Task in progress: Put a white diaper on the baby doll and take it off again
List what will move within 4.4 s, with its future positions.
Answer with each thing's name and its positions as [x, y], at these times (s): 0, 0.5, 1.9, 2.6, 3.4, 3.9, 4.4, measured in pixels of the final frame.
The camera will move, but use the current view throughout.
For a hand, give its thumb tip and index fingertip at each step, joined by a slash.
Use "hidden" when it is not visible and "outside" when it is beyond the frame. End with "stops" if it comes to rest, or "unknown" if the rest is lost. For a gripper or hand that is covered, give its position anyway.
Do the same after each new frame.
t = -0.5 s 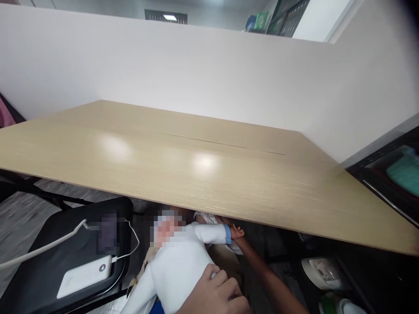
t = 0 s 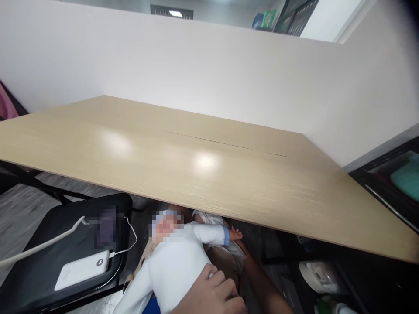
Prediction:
baby doll in white outfit: [183, 281] [183, 284] [181, 304] [217, 210] [215, 151] [216, 146] [215, 145]
left hand: [245, 310]/[238, 301] outside/[245, 313] unknown

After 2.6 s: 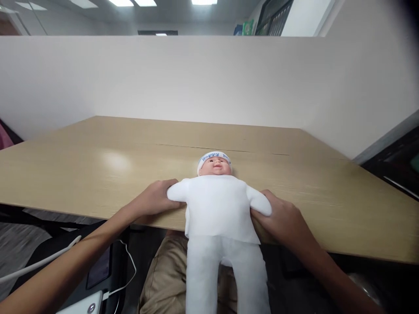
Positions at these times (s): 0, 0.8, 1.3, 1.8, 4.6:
baby doll in white outfit: [221, 227] [210, 150] [210, 142] stops
left hand: [183, 201]/[180, 194] [189, 148]/[184, 145] [187, 142]/[184, 132] [182, 143]/[180, 136] outside/[210, 280]
right hand: [253, 204]/[259, 205] [229, 151]/[236, 149] [231, 146]/[236, 142] unknown

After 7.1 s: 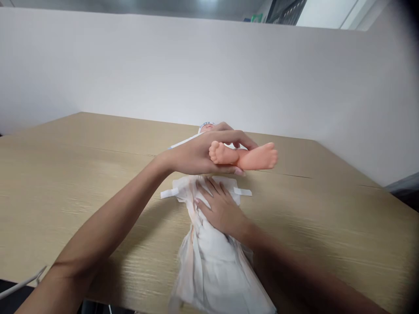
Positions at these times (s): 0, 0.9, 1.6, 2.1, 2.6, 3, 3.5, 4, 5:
baby doll in white outfit: [209, 144] [212, 155] [214, 163] [210, 182] stops
white diaper with orange print: [213, 240] hidden [213, 200] [213, 200] [214, 185] [214, 160] [211, 166] [211, 181] [211, 187]
left hand: [242, 175]/[256, 159] [239, 195]/[249, 176] [175, 206]/[194, 207] [181, 213]/[198, 204] [198, 176]/[191, 181] [206, 140]/[198, 147] [206, 140]/[197, 152] [199, 150]/[195, 155] [235, 183]/[237, 157]

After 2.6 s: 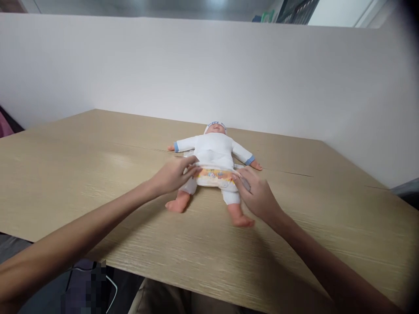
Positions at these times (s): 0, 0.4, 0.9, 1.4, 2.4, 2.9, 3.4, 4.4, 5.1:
white diaper with orange print: [215, 176] [216, 156] [213, 161] [213, 175] [212, 180] [212, 180] [206, 177] [212, 174] [209, 174]
left hand: [200, 168]/[194, 172] [209, 136]/[202, 142] [210, 136]/[201, 148] [202, 145]/[199, 150] [235, 177]/[238, 153] [233, 173]/[239, 146] [180, 171]/[173, 170] [204, 142]/[198, 156] outside
right hand: [234, 175]/[231, 179] [228, 142]/[228, 148] [226, 147]/[222, 151] [241, 174]/[242, 175] [228, 158]/[239, 169] [235, 170]/[225, 164] [207, 163]/[196, 161] [204, 149]/[215, 159] [225, 160]/[232, 160]

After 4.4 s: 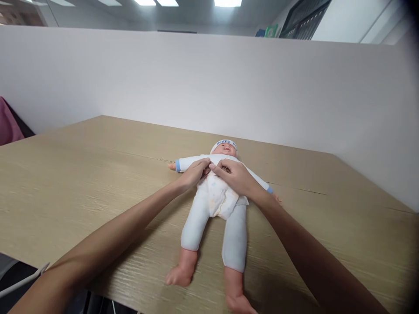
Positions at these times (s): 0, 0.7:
left hand: [214, 157]/[206, 171] outside
right hand: [213, 165]/[225, 175] [237, 179]/[245, 180]

